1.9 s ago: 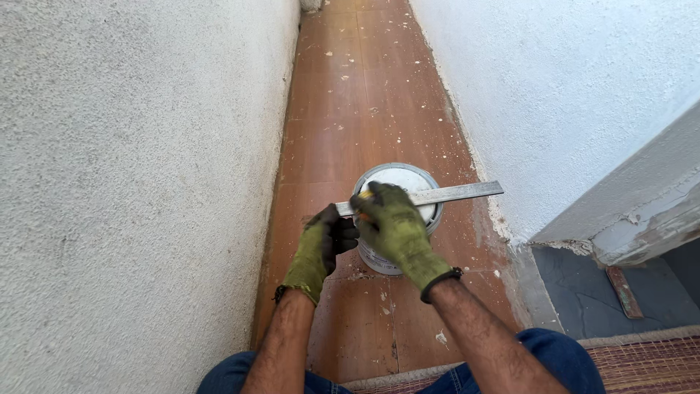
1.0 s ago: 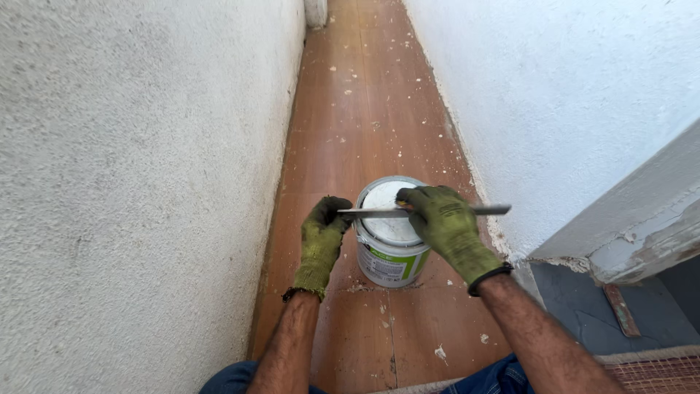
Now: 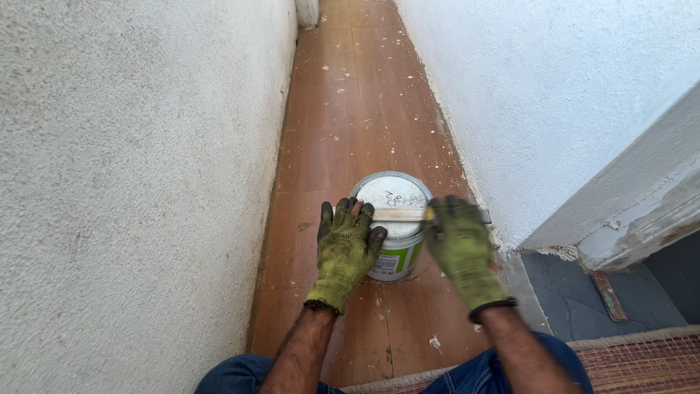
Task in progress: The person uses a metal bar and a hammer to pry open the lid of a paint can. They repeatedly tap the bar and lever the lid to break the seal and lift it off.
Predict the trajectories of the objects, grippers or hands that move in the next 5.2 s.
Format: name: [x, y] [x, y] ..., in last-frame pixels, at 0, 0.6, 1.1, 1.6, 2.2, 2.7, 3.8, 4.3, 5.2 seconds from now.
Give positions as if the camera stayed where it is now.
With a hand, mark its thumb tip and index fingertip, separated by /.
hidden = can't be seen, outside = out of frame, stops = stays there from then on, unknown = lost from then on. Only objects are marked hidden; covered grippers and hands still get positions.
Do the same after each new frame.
flat metal bar: [407, 216] [416, 213] [378, 217] [343, 221] [341, 230] [344, 231] [347, 224] [350, 224] [354, 224]
round abrasive disc with yellow label: [435, 214] [543, 212] [560, 200] [493, 217] [440, 203] [398, 224] [401, 215] [411, 211] [411, 223]
left hand: [381, 228]/[367, 207] [436, 224]/[411, 196] [422, 81]/[422, 62] [262, 214]/[275, 209] [252, 230]/[279, 221] [237, 249]/[271, 238] [365, 230]/[344, 220] [370, 230]/[351, 214] [370, 228]/[357, 216]
right hand: [424, 224]/[429, 203] [540, 211]/[539, 200] [567, 194]/[564, 179] [498, 212]/[491, 199] [440, 197]/[437, 182] [400, 235]/[395, 210] [395, 226]/[399, 199] [403, 218]/[402, 202] [407, 239]/[399, 217]

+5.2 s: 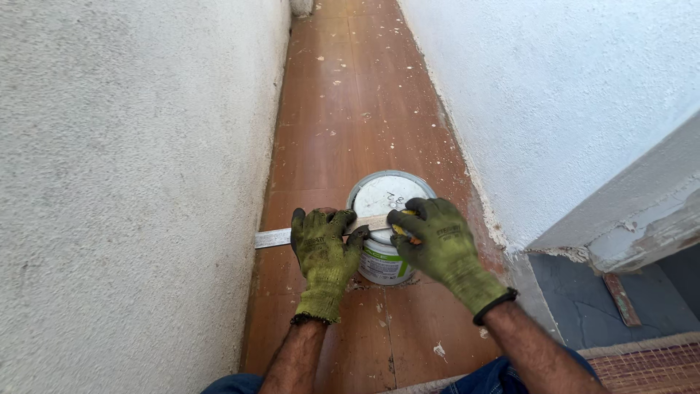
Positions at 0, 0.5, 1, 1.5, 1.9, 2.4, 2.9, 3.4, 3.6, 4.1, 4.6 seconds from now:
round abrasive disc with yellow label: [406, 225] [424, 221] [434, 210] [417, 217] [413, 222] [396, 223] [402, 217] [400, 219] [398, 215] [400, 215] [408, 221]
left hand: [362, 231]/[349, 218] [360, 229]/[357, 216] [363, 231]/[363, 217] [368, 239]/[379, 219] [369, 232]/[377, 219] [361, 227]/[350, 210] [358, 227]/[355, 214] [358, 230]/[357, 212] [359, 228]/[356, 214] [357, 229]/[356, 214] [352, 228]/[345, 217]
right hand: [402, 243]/[393, 219] [413, 229]/[409, 211] [420, 220]/[433, 191] [410, 227]/[409, 203] [404, 236]/[398, 209] [391, 238]/[383, 212] [395, 236]/[386, 213] [393, 237]/[381, 216] [393, 224]/[387, 203] [396, 223]/[393, 200] [406, 232]/[399, 209]

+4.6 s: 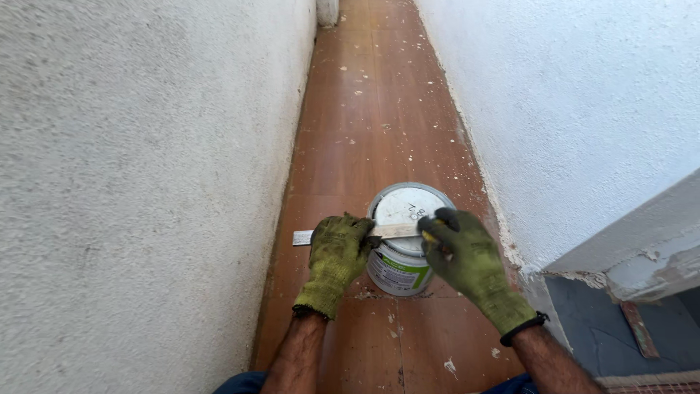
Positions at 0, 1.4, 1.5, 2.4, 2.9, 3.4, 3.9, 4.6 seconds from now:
flat metal bar: [381, 232] [397, 232] [398, 234] [396, 232] [400, 232] stops
round abrasive disc with yellow label: [433, 236] [421, 234] [413, 244] [409, 241] [410, 242] [420, 237] [413, 236] [419, 225]
left hand: [376, 240]/[369, 228] [387, 247]/[387, 230] [386, 244]/[387, 229] [376, 239]/[385, 227] [373, 239]/[377, 225] [377, 240]/[378, 226] [380, 242]/[381, 227] [370, 217]/[376, 205]
right hand: [431, 247]/[425, 225] [414, 244]/[418, 219] [408, 257]/[405, 229] [400, 252]/[400, 228] [402, 259]/[400, 228] [411, 251]/[413, 224] [405, 250]/[406, 221] [418, 224]/[424, 206]

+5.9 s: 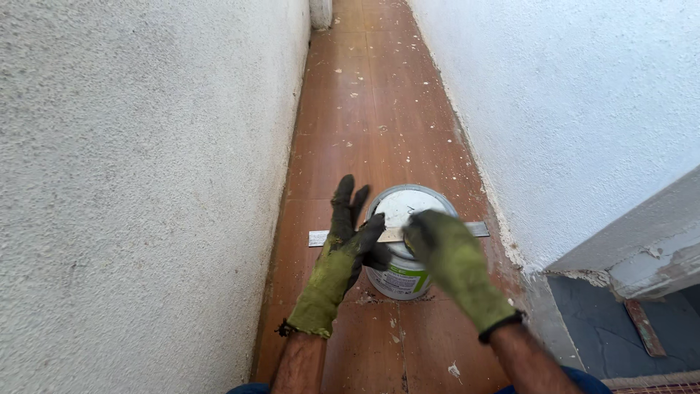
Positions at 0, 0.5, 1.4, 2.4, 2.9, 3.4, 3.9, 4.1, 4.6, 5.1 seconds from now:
flat metal bar: [398, 234] [398, 226] [388, 228] [387, 229] [394, 226] [395, 225] [404, 227] [405, 229] [412, 229] [416, 225]
round abrasive disc with yellow label: [415, 239] [404, 228] [442, 226] [437, 229] [442, 220] [454, 218] [342, 232] [448, 214] [451, 214] [456, 214]
left hand: [376, 209]/[353, 178] [364, 234]/[364, 218] [318, 223]/[317, 229] [314, 221]/[315, 232] [318, 218]/[320, 222] [295, 215]/[320, 218] [310, 215]/[321, 222] [334, 213]/[332, 221] [359, 242]/[346, 235] [364, 242]/[346, 243]
right hand: [408, 235]/[414, 228] [393, 241]/[389, 219] [423, 238]/[431, 220] [421, 236]/[430, 214] [435, 229]/[433, 205] [445, 224]/[449, 202] [334, 239]/[333, 211] [436, 224]/[440, 202] [441, 221]/[446, 202] [448, 213]/[446, 198]

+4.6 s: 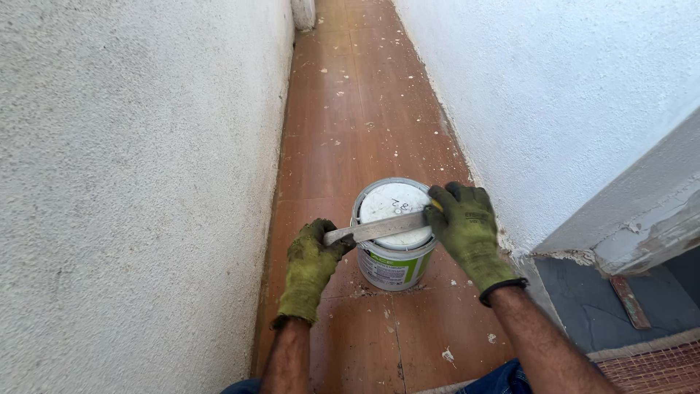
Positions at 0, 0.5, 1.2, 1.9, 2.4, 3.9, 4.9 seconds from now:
flat metal bar: [399, 223] [403, 219] [402, 213] [404, 212] [401, 212] [396, 210] [392, 214]
round abrasive disc with yellow label: [437, 206] [442, 206] [415, 206] [386, 221] [449, 194] [351, 231] [394, 216]
left hand: [349, 240]/[337, 234] [354, 239]/[337, 241] [356, 238]/[340, 238] [352, 236]/[337, 238] [345, 240]/[334, 240] [328, 242]/[333, 237] [332, 242]/[330, 246]
right hand: [429, 214]/[432, 195] [434, 205]/[431, 190] [411, 204]/[406, 191] [380, 225]/[379, 204] [441, 194]/[442, 180] [357, 240]/[346, 228] [388, 208]/[383, 197]

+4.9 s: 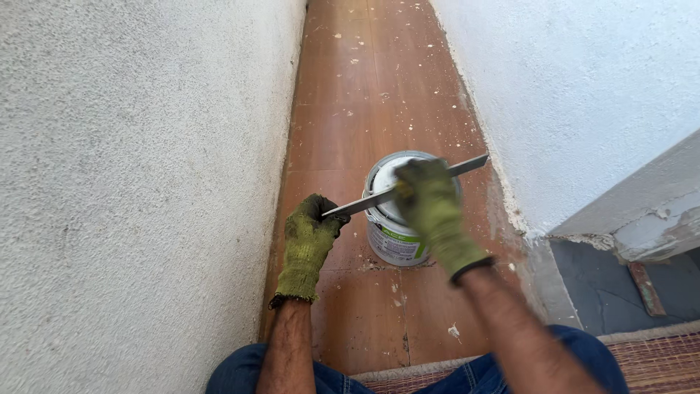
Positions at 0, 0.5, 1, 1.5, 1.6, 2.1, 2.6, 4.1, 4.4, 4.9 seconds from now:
flat metal bar: [405, 188] [400, 187] [404, 198] [416, 195] [413, 199] [398, 189] [404, 191] [420, 191] [416, 183] [419, 181]
round abrasive disc with yellow label: [406, 190] [449, 171] [448, 185] [406, 196] [454, 186] [404, 194] [351, 217] [419, 191] [393, 198] [375, 208]
left hand: [340, 214]/[338, 217] [335, 214]/[335, 217] [349, 228]/[334, 207] [346, 214]/[348, 211] [345, 215]/[349, 211] [333, 218]/[340, 218] [335, 220]/[343, 216] [357, 220]/[357, 214] [360, 219]/[357, 228] [362, 220]/[362, 228]
right hand: [400, 182]/[396, 170] [446, 164]/[443, 153] [438, 188]/[437, 172] [402, 195]/[395, 180] [447, 181]/[446, 169] [399, 188]/[394, 176] [357, 220]/[350, 204] [410, 196]/[412, 172] [387, 201]/[379, 178] [372, 214]/[360, 195]

